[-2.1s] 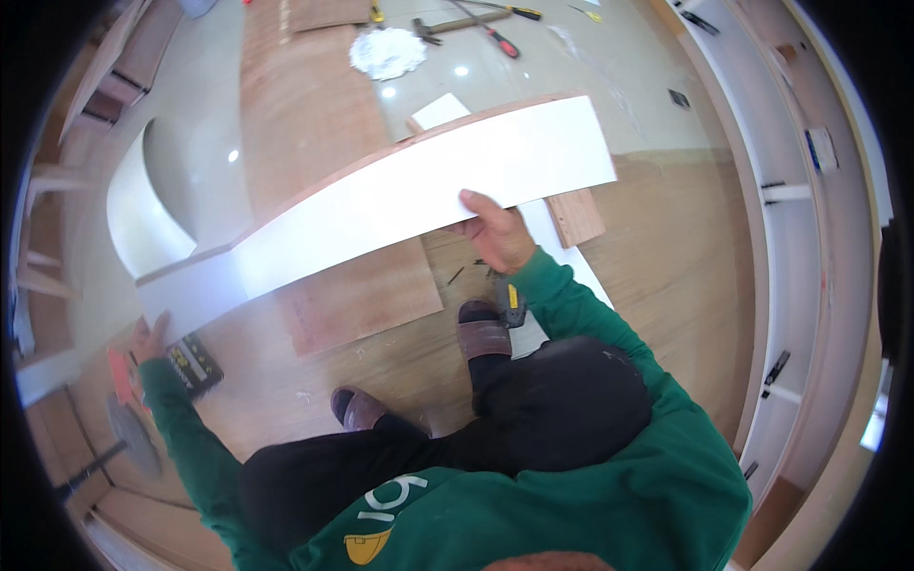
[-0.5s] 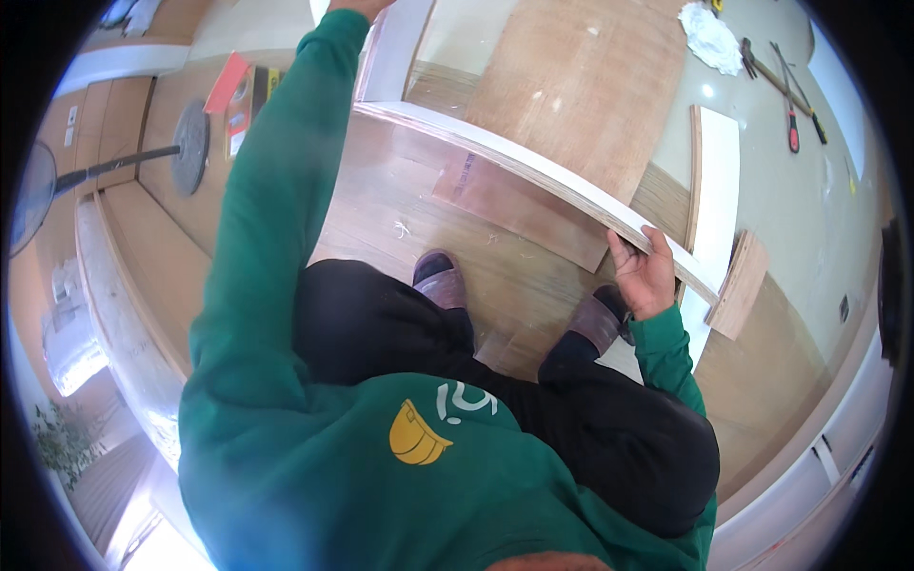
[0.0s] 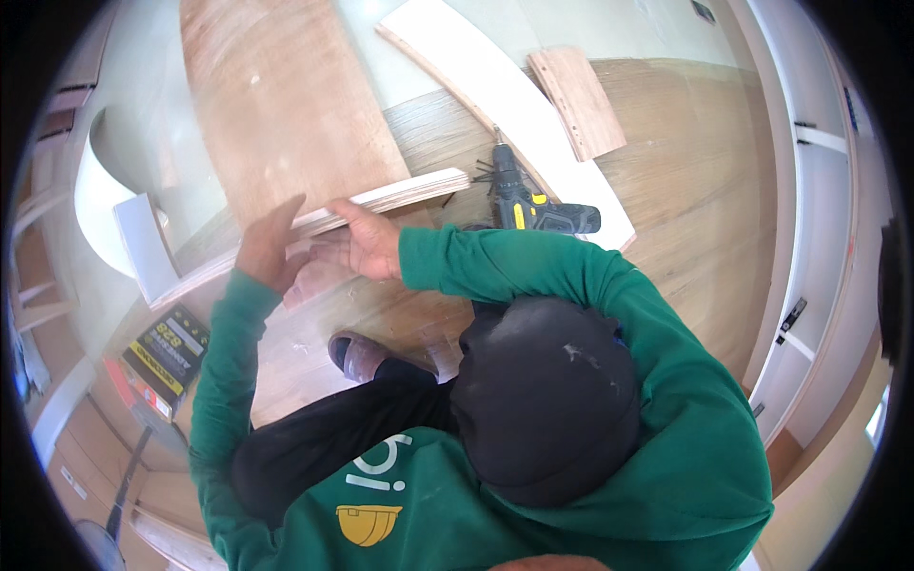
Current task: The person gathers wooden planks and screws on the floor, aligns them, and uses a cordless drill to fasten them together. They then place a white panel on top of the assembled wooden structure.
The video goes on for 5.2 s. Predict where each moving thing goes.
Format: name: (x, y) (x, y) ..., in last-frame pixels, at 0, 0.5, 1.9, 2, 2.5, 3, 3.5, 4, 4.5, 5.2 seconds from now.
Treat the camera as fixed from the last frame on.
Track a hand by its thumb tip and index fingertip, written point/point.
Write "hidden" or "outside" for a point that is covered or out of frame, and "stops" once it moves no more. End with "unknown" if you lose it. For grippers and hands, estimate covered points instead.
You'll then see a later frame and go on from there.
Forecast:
long L-shaped white-faced plywood assembly: (303, 228) (275, 245) (244, 259) (244, 259) (244, 259) (278, 266) (255, 259) (259, 255) (261, 249) (210, 261)
short white-faced plywood piece: (578, 101) (571, 83) (366, 136) (364, 133) (360, 198) (378, 165) (368, 145) (370, 146) (416, 155) (413, 154)
left hand: (302, 256)/(293, 205) (279, 261)/(281, 239) (359, 200)/(351, 178) (337, 196)/(330, 172) (328, 192)/(338, 157) (388, 271)/(397, 239) (369, 249)/(373, 228) (378, 248)/(383, 222) (338, 247)/(351, 218) (287, 247)/(289, 217)
right hand: (328, 206)/(315, 219) (549, 111)/(586, 75) (416, 113)/(394, 106) (423, 115)/(404, 101) (397, 222)/(393, 182) (365, 159)/(383, 146) (374, 144)/(380, 126) (372, 146)/(376, 121) (404, 113)/(413, 114) (414, 93)/(408, 108)

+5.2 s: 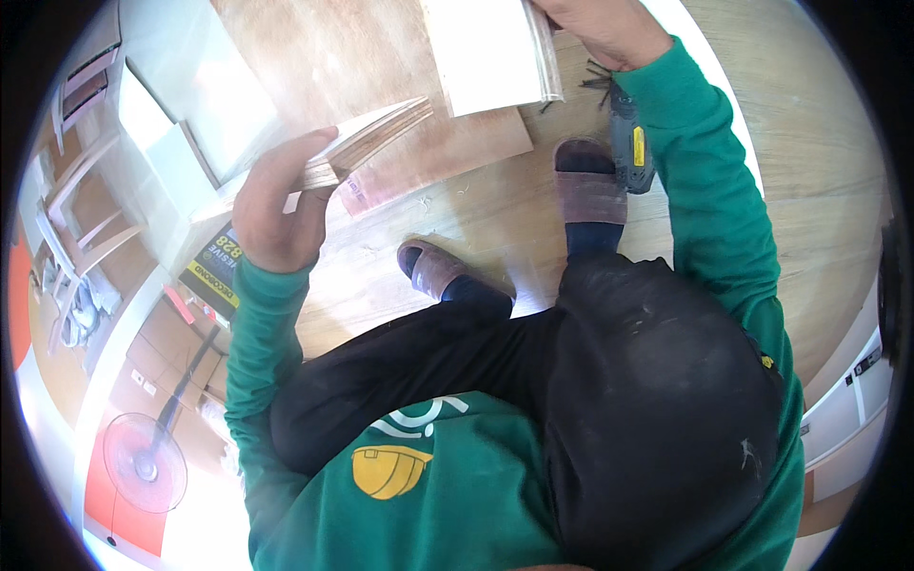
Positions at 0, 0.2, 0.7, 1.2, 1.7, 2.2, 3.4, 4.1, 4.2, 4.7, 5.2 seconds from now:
long L-shaped white-faced plywood assembly: (236, 193) (225, 201) (269, 194) (252, 163) (296, 124) (323, 112) (255, 202) (256, 153) (262, 152) (290, 87) (280, 65)
short white-faced plywood piece: (493, 46) (499, 50) (471, 52) (438, 20) outside outside (310, 108) (388, 86) (393, 85) (401, 65) (336, 80)
left hand: (327, 166)/(320, 134) (315, 181)/(305, 148) (354, 209)/(359, 179) (409, 68)/(409, 37) (313, 146)/(280, 117) (258, 194)/(286, 178) (119, 214)/(133, 173) (124, 157)/(153, 113) (125, 140)/(161, 96) (165, 34)/(206, 12) (172, 60)/(220, 39)
right hand: outside outside outside outside outside (396, 12)/outside (472, 81)/(407, 89) (498, 136)/(455, 126) (509, 137)/(458, 123) (510, 97)/(468, 93) (453, 176)/(446, 153)

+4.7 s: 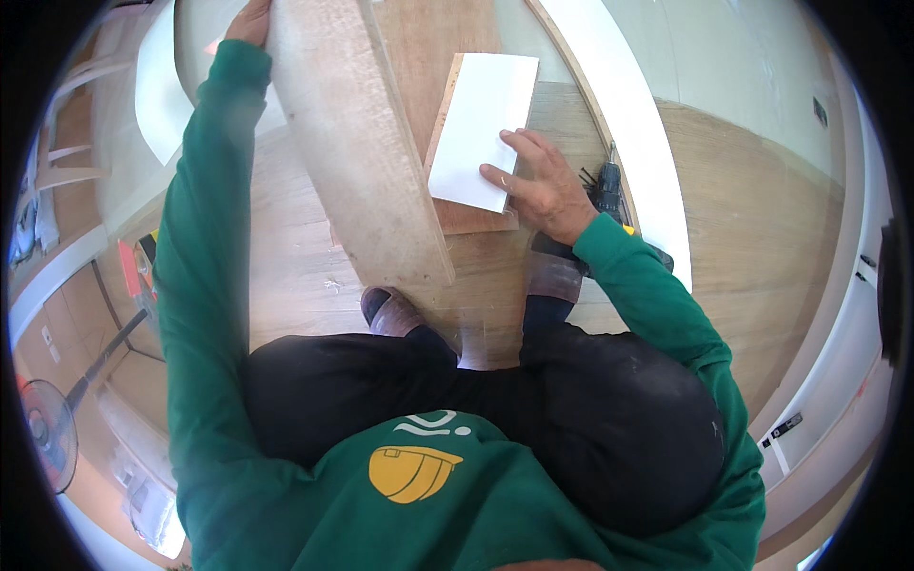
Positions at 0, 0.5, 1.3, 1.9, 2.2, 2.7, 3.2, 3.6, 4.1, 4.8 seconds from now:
long L-shaped white-faced plywood assembly: (336, 100) (341, 75) (329, 154) (317, 184) (282, 126) (357, 20) (327, 67) (288, 64) (98, 48) hidden
short white-faced plywood piece: (483, 131) (465, 123) (465, 123) (465, 123) (465, 123) (465, 123) (465, 123) (474, 140) (464, 140) (410, 82)
left hand: outside (266, 9)/(301, 19) (249, 157)/(313, 142) (246, 188)/(303, 177) (232, 127)/(256, 124) (344, 108)/(371, 93) (298, 119)/(324, 102) (223, 111)/(254, 86) unknown
right hand: (521, 182)/(493, 169) (474, 232)/(460, 212) (524, 178)/(485, 147) (481, 200)/(451, 174) (469, 225)/(449, 181) (431, 135)/(425, 108) (518, 159)/(464, 143) (520, 185)/(450, 147) (497, 182)/(437, 137) (447, 114)/(439, 94)

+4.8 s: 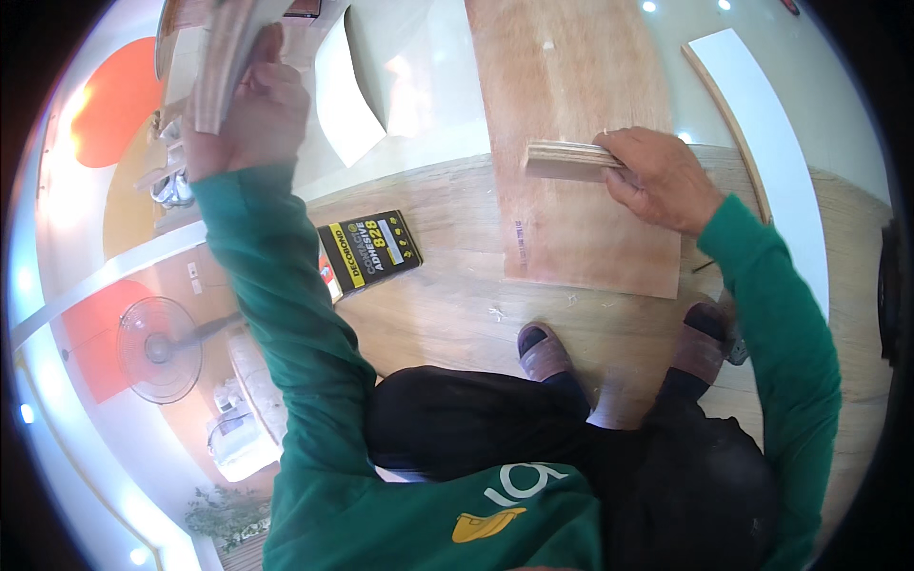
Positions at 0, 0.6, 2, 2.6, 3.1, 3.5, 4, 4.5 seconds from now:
long L-shaped white-faced plywood assembly: (233, 43) (481, 107) (299, 68) (490, 132) (547, 165) (569, 172) (568, 169) (567, 194)
short white-faced plywood piece: (574, 160) (603, 197) (584, 188) (604, 263) (589, 236) (610, 238) (640, 241) (611, 248)
left hand: (199, 68)/(272, 24) (432, 157)/(466, 129) (313, 129)/(320, 123) (453, 200)/(485, 177) (494, 190)/(517, 175) (524, 195)/(542, 180) (527, 198)/(517, 158) (549, 234)/(528, 171)
right hand: (615, 177)/(608, 155) (634, 229)/(628, 196) (650, 216)/(621, 182) (654, 274)/(626, 251) (634, 230)/(619, 203) (628, 233)/(628, 189) (599, 252)/(602, 204) (604, 258)/(608, 207)

